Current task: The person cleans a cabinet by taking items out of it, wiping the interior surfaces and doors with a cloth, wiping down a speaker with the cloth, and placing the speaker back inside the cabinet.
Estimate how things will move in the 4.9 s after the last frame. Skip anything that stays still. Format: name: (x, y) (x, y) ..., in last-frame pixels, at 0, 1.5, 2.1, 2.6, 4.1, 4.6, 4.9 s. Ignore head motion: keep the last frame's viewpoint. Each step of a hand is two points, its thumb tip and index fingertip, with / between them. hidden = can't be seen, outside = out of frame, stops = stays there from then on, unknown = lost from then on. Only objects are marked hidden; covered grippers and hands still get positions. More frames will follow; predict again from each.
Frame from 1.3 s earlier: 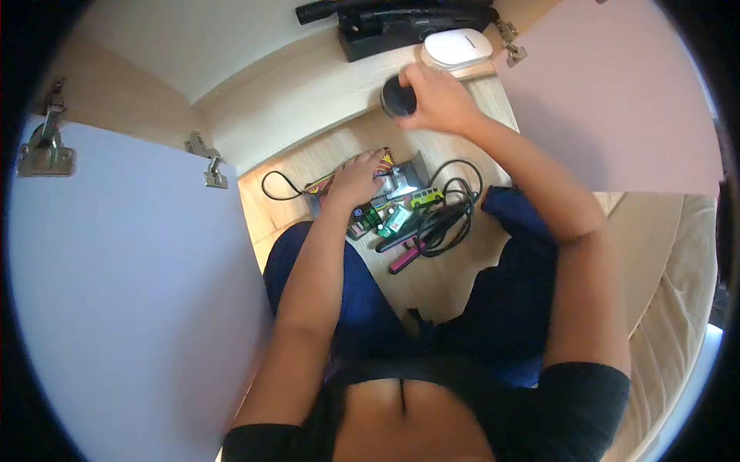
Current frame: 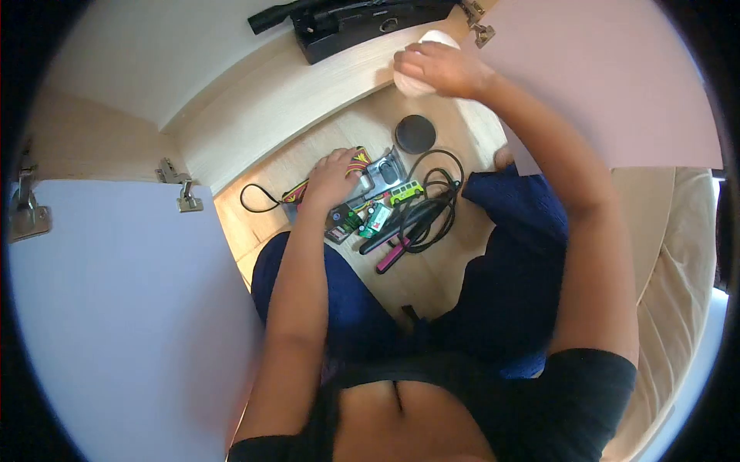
white rounded device: (423, 65) (477, 130) stops
black and purple vacuum nozzle: (291, 10) outside outside (345, 52) (399, 207) stops
dark translucent vacuum brush head: hidden outside outside (484, 61) (462, 228) stops
small gray vacuum attachment: hidden outside outside hidden outside (432, 207) (429, 218)
black vacuum extension tubes: (364, 10) (364, 10) (364, 10) (364, 10) (353, 1) (368, 11) (381, 2)
left hand: (356, 174)/(352, 150) (306, 14)/outside (289, 21)/(279, 10) (291, 105)/(276, 90) (322, 35)/(307, 8) (352, 34)/outside (355, 33)/outside
right hand: (421, 74)/(403, 68) outside outside (509, 14)/(523, 6) outside (434, 201)/(425, 188) (432, 213)/(423, 188)

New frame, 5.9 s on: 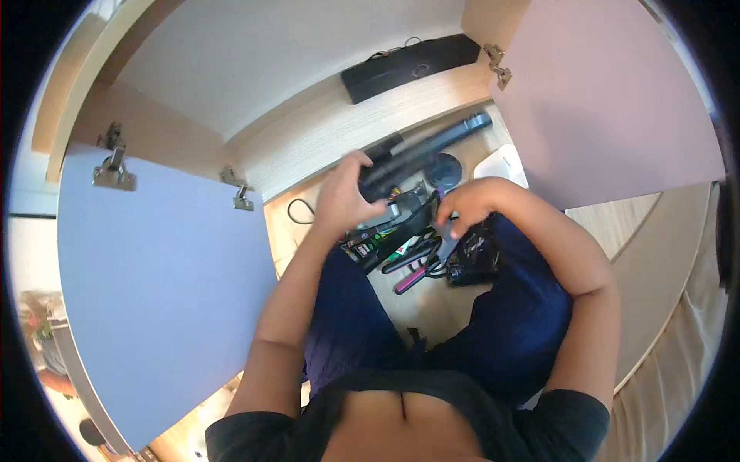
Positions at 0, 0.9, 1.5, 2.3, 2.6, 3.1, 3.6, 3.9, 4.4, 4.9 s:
black vacuum extension tubes: (419, 155) (425, 239) stops
long black speaker with cable: (412, 66) (412, 66) (409, 65) (407, 71) (407, 67) (389, 130) (376, 166) (372, 174) (386, 213) (403, 229)
left hand: (382, 201)/(366, 162) (368, 126)/(343, 109) (373, 93)/(346, 75) (375, 97)/(352, 74) (377, 100)/(355, 77) (357, 179)/(329, 147) (349, 226)/(322, 197) (353, 227)/(329, 197) (374, 239)/(352, 204) (385, 247)/(368, 212)
right hand: (454, 238)/(441, 223) (456, 220)/(428, 199) (423, 118)/(425, 110) (414, 157)/(422, 150) (457, 199)/(462, 191) (472, 141)/(480, 135) (426, 84)/(407, 71) (411, 86)/(402, 76) (434, 169)/(421, 161) (448, 227)/(421, 194)

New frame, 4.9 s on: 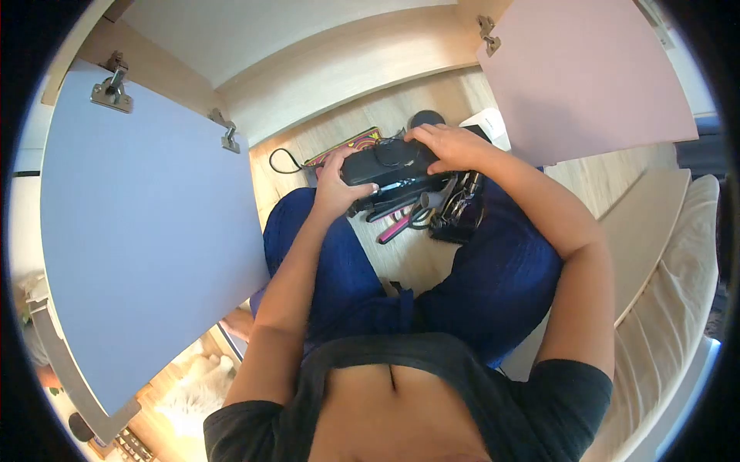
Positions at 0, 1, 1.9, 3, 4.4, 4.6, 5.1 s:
long black speaker with cable: (398, 162) (432, 170) (421, 190) stops
gray and yellow cloth: hidden hidden (419, 81) (398, 80) (388, 42) (377, 54) (399, 27)
left hand: (374, 189)/(357, 154) (379, 212)/(379, 168) (413, 88)/(406, 82) (257, 26)/(263, 24) (302, 34)/(344, 23) (277, 37)/(335, 22) outside

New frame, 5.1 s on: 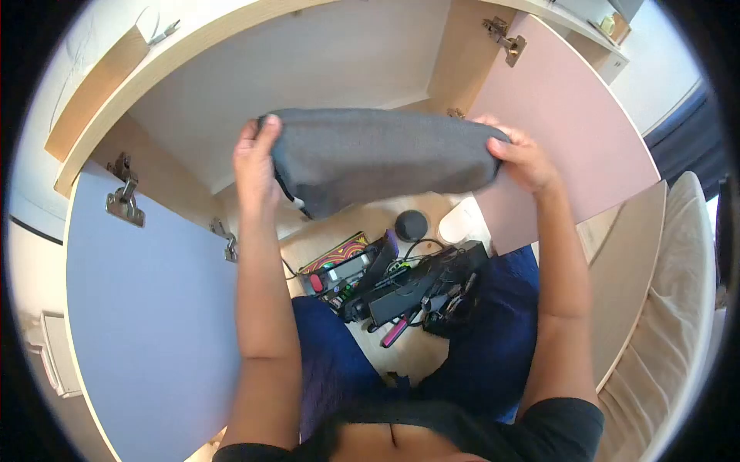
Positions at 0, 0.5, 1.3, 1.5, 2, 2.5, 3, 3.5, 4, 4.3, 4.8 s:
gray and yellow cloth: (379, 155) (429, 65) (314, 83) (291, 78) (251, 94) (235, 154) (273, 131) (265, 138) (318, 95) (375, 70) (374, 113)
left hand: (272, 117)/(276, 118) (369, 216)/(362, 205) (326, 195)/(318, 183) (304, 193)/(293, 178) (292, 200)/(287, 192) (296, 205)/(291, 199) (292, 200)/(288, 195) (289, 192)/(284, 187) (300, 194)/(297, 189) (306, 195)/(302, 190) (313, 196)/(311, 192)
right hand: (480, 145)/(468, 125) (463, 26)/(470, 27) (339, 21)/(355, 10) (250, 61)/(234, 37) (234, 64)/(209, 50) (206, 153)/(188, 151) (246, 126)/(225, 129) (250, 134)/(233, 133) (316, 58)/(315, 44) (406, 21)/(413, 4) (375, 88)/(376, 72)

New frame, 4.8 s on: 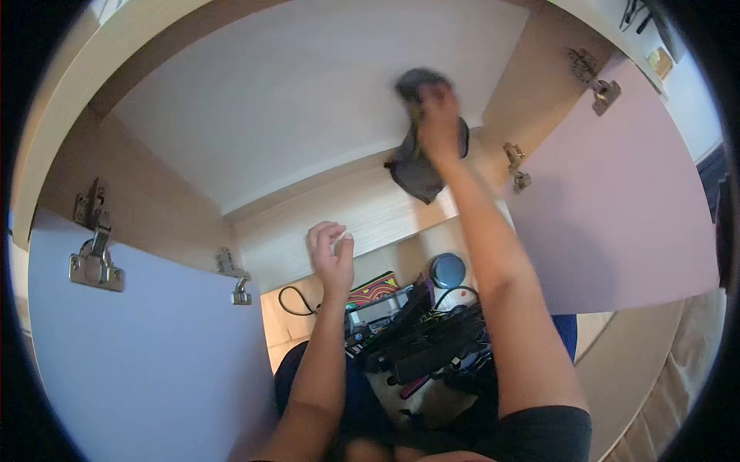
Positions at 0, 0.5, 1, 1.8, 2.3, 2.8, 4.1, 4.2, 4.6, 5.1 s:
gray and yellow cloth: (424, 139) (323, 92) (305, 186) (403, 157) (382, 181) (481, 165) (448, 214) (436, 207) (426, 219) (370, 228)
left hand: (343, 234)/(342, 230) (348, 240)/(342, 231) (335, 244)/(335, 230) (333, 240)/(335, 235) (333, 240)/(336, 237) (335, 237)/(336, 234) (241, 231)/(245, 222) (232, 233)/(237, 223) (253, 231)/(259, 220) (215, 239)/(214, 217)
right hand: (429, 108)/(431, 88) (271, 99)/(240, 80) (273, 206)/(262, 198) (360, 166)/(352, 154) (324, 185)/(317, 172) (466, 137)/(471, 125) (438, 172)/(429, 158) (401, 183)/(388, 167) (408, 182)/(393, 166) (331, 228)/(304, 223)

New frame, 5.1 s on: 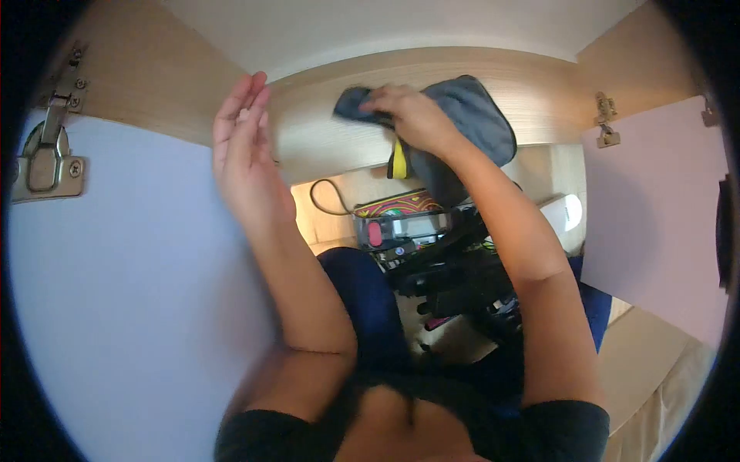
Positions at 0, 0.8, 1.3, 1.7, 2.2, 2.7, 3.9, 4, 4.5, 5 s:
gray and yellow cloth: (445, 129) (381, 139) (401, 158) (510, 167) (423, 158) (524, 125) (589, 181) (585, 194) (683, 272) (690, 191)
left hand: (244, 105)/(247, 80) (190, 146)/(184, 96) (220, 133)/(219, 87) (240, 116)/(245, 85) (270, 107)/(275, 84) (316, 101)/(318, 83) (401, 146)/(397, 108) stops
right hand: (396, 118)/(364, 106) (320, 168)/(295, 167) (325, 183)/(303, 172) (550, 135)/(547, 109) (371, 131)/(362, 117) (562, 99)/(562, 87) (623, 149)/(629, 136) (614, 159)/(618, 136) unknown

